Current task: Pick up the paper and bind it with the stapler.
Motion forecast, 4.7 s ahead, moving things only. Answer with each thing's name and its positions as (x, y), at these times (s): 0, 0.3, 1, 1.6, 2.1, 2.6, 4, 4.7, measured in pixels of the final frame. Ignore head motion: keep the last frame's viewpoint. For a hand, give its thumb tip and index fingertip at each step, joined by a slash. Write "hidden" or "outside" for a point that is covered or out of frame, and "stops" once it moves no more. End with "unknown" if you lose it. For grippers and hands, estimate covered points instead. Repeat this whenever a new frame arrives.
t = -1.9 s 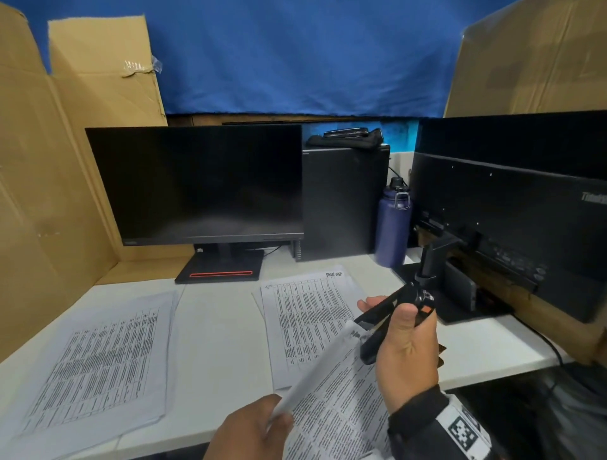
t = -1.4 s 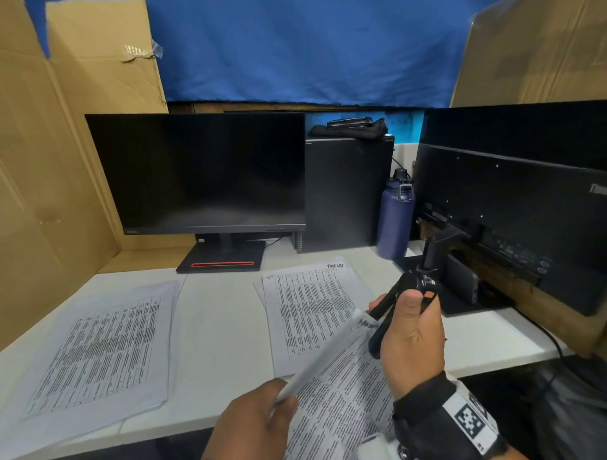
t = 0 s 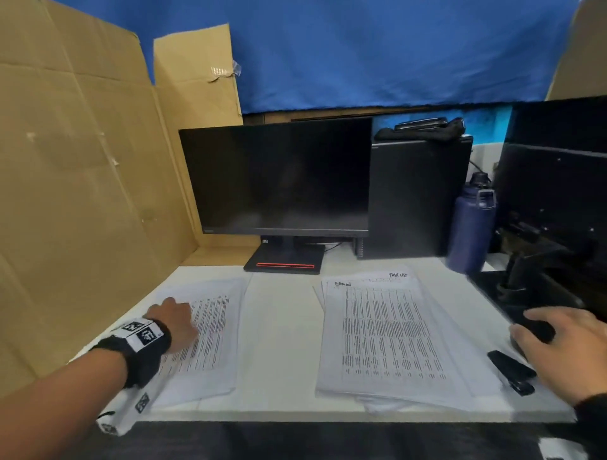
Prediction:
large black stapler with orange tab: (539, 331) (519, 374) stops
small black staple remover: (512, 371) (493, 358) (504, 320) (424, 369) hidden hidden (402, 360) (400, 366)
printed paper set with table: (197, 337) (197, 337) (165, 337) (175, 347) hidden hidden (370, 411) (375, 423)
left hand: (195, 324)/(185, 319) (149, 355)/(131, 355) (114, 317)/(137, 309) (161, 305)/(148, 310) unknown
right hand: (508, 329)/(524, 326) (491, 364)/(485, 360) (503, 316)/(501, 287) (424, 373)/(411, 350) unknown

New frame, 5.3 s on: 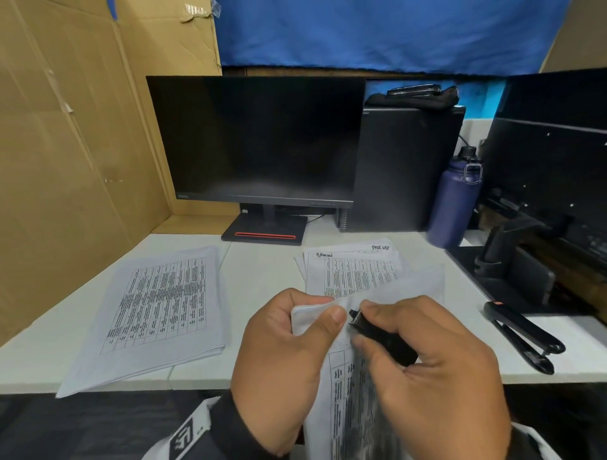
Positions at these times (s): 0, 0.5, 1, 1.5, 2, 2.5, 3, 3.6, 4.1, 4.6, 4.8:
small black staple remover: (383, 338) (372, 340) (374, 337) (373, 340) (377, 345) (377, 346) (474, 325) (485, 338) stops
printed paper set with table: (356, 389) (348, 396) (354, 400) (353, 401) (344, 410) (342, 408) (331, 389) (334, 406) (340, 412) (308, 388) (277, 356)
left hand: (349, 311)/(337, 308) (342, 314)/(331, 282) (344, 317)/(336, 284) (339, 326)/(339, 295) (338, 328)/(338, 296) (322, 333)/(327, 310) (308, 315)/(311, 291) (335, 322)/(333, 288) (345, 332)/(351, 294) (299, 290)/(309, 258) (250, 252)/(251, 219)
right hand: (357, 341)/(356, 317) (355, 336)/(350, 324) (345, 348)/(355, 317) (342, 349)/(351, 322) (371, 322)/(357, 319) (356, 335)/(363, 324) (470, 324)/(474, 329) (366, 334)/(362, 334) (362, 350)/(375, 361) (372, 362)/(376, 375) (358, 419)/(356, 412)

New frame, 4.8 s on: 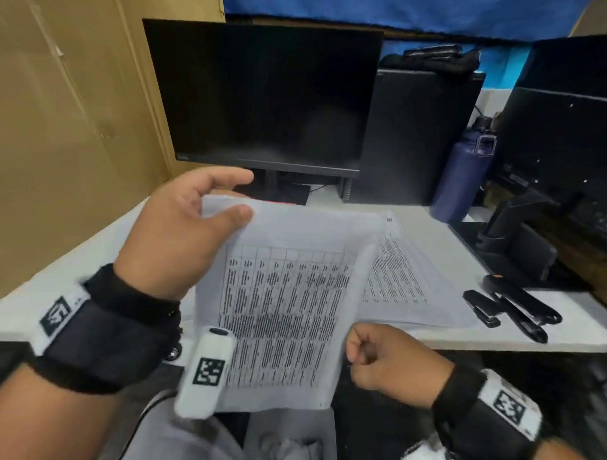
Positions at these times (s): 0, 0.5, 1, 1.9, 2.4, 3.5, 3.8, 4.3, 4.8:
printed paper set with table: (283, 311) (279, 299) (306, 309) (350, 211) (323, 212) (345, 208) (346, 142) (324, 198) (330, 199)
left hand: (259, 207)/(260, 173) (250, 201)/(253, 168) (252, 207)/(251, 170) (294, 235)/(302, 218) (284, 251)/(289, 238) (302, 160)/(312, 120) (283, 187)/(265, 159) (268, 238)/(277, 225) (255, 193)/(266, 167)
right hand: (356, 375)/(354, 368) (321, 396)/(323, 400) (345, 336)/(339, 315) (399, 235)/(401, 213) (366, 244)/(364, 234) (409, 171)/(392, 168) (400, 160)/(398, 139) (376, 222)/(368, 211) (404, 164)/(396, 151)

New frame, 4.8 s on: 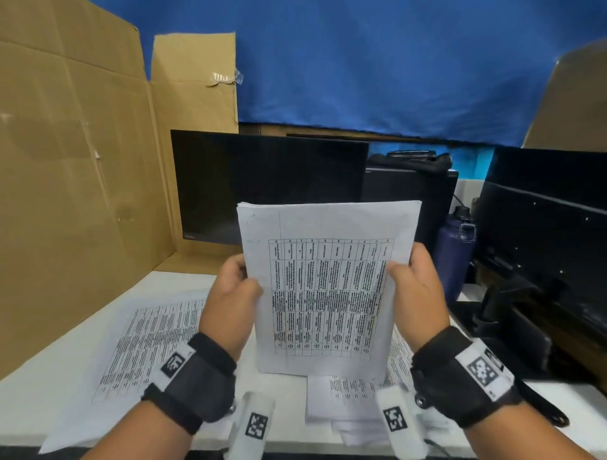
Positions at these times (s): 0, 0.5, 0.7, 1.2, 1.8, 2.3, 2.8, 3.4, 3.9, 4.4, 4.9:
large black stapler with orange tab: (543, 405) (543, 405) (543, 405) (543, 405) (543, 405) (543, 405) (508, 366) (405, 378) (394, 371) (485, 360) (493, 391)
printed paper set with table: (325, 294) (326, 290) (329, 289) (305, 292) (293, 297) (246, 313) (310, 410) (346, 446) (343, 435) (318, 431) (210, 364)
left hand: (256, 287)/(268, 263) (270, 258)/(280, 242) (276, 256)/(285, 246) (281, 262)/(288, 248) (265, 249)/(275, 240) (185, 238)/(199, 245) (265, 329)/(278, 334) (322, 391)/(321, 406) (327, 395)/(332, 415) (273, 347)/(279, 358) (165, 305)/(168, 311)
right hand: (391, 263)/(383, 253) (387, 247)/(373, 239) (387, 248)/(373, 238) (313, 245)/(306, 178) (280, 226)/(242, 190) (492, 354)/(489, 346) (496, 366)/(514, 364) (453, 306)/(390, 299) (424, 301)/(383, 317) (466, 344)/(472, 347) (477, 360)/(498, 369)

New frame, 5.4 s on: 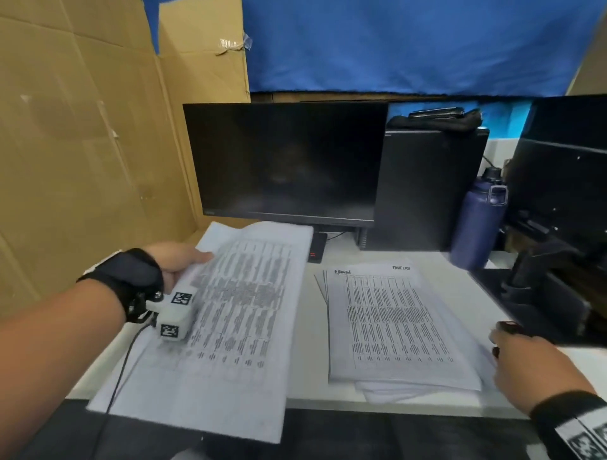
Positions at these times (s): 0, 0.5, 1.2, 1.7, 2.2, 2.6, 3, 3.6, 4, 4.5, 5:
small black staple remover: (496, 352) (496, 352) (436, 341) (438, 358) (456, 360) (430, 394) (430, 394) (325, 420) hidden hidden hidden
printed paper set with table: (232, 318) (389, 327) (341, 310) stops
printed paper set with table: (181, 316) (181, 316) (181, 316) (191, 322) (181, 259) (333, 359) (344, 380) (359, 432) (365, 441) (369, 443) (376, 446)
left hand: (211, 260)/(205, 277) (338, 262)/(322, 278) (233, 292)/(224, 284) (159, 313)/(146, 311) (122, 247)/(114, 238) (269, 322)/(271, 305) (272, 284)/(285, 284) (340, 355)/(348, 359) (339, 356)/(354, 344) (339, 357)/(353, 350) (340, 350)/(343, 356)
right hand: (495, 358)/(484, 341) (506, 369)/(480, 346) (447, 354)/(423, 338) (435, 359)/(418, 334) (426, 322)/(422, 314) (404, 346)/(394, 338) (409, 356)/(408, 361) (352, 383)/(363, 347) (346, 405)/(352, 365) (352, 424)/(356, 375) (355, 390)/(358, 371)

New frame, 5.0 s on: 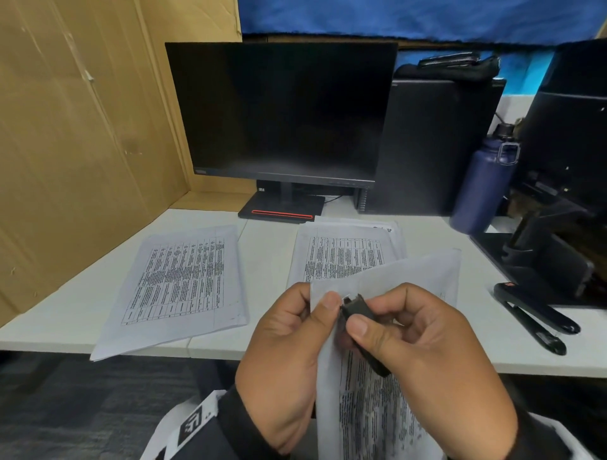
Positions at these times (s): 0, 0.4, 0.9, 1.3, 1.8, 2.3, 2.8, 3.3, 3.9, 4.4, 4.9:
small black staple remover: (366, 334) (364, 338) (367, 328) (372, 329) (370, 325) (363, 331) (369, 310) (371, 327) (463, 319) (473, 326) (473, 326)
printed paper set with table: (375, 394) (356, 393) (355, 377) (354, 381) (360, 365) (350, 381) (356, 393) (351, 398) (340, 380) (339, 399) (355, 400)
left hand: (338, 301)/(341, 309) (337, 292)/(333, 321) (331, 295)/(333, 326) (339, 300)/(339, 329) (337, 293)/(351, 314) (339, 302)/(341, 328) (351, 308)/(360, 311) (336, 313)/(347, 307) (301, 306)/(314, 300) (342, 327)/(353, 316) (352, 337)/(348, 347)
right hand: (354, 339)/(356, 322) (343, 338)/(356, 321) (347, 333)/(357, 323) (350, 336)/(358, 319) (357, 324)/(369, 311) (351, 330)/(359, 318) (361, 310)/(359, 310) (369, 302)/(354, 316) (455, 313)/(473, 325) (358, 329)/(360, 333) (367, 324)/(379, 342)

